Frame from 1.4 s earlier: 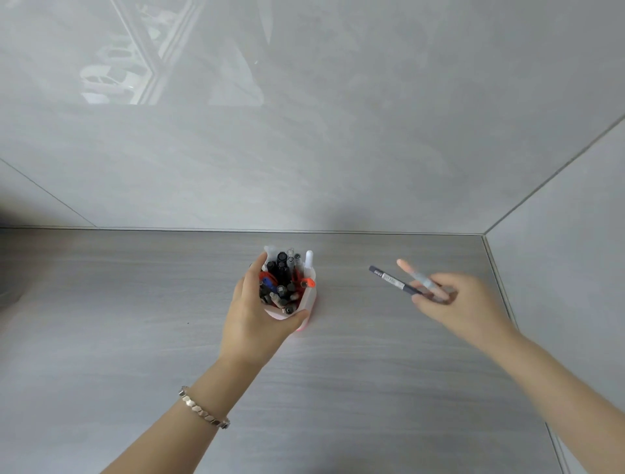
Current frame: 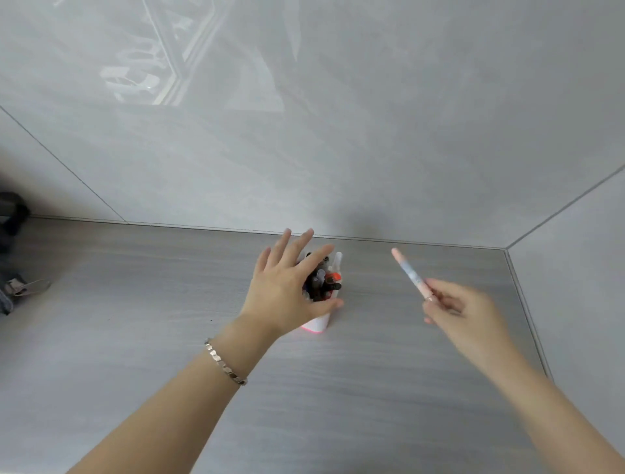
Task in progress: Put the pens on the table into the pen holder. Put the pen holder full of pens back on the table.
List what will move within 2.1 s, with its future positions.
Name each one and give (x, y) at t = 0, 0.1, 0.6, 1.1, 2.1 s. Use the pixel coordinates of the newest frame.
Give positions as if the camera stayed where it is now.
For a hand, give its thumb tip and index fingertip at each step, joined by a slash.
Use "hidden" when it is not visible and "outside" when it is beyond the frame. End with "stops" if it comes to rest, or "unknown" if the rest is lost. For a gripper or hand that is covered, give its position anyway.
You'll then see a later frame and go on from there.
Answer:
white and pink pen holder full of pens: (318, 296) (318, 296) (318, 296) (318, 296) (195, 238)
peach and light blue pen: (416, 279) (416, 300) (374, 310) (333, 291) (212, 230)
left hand: (341, 299)/(329, 246) (338, 287)/(332, 248) (336, 274)/(331, 250) (301, 291)/(287, 239) (228, 245)/(167, 212)
right hand: (424, 304)/(414, 299) (428, 324)/(428, 311) (385, 317)/(379, 318) (341, 283)/(334, 261) (344, 298)/(335, 293)

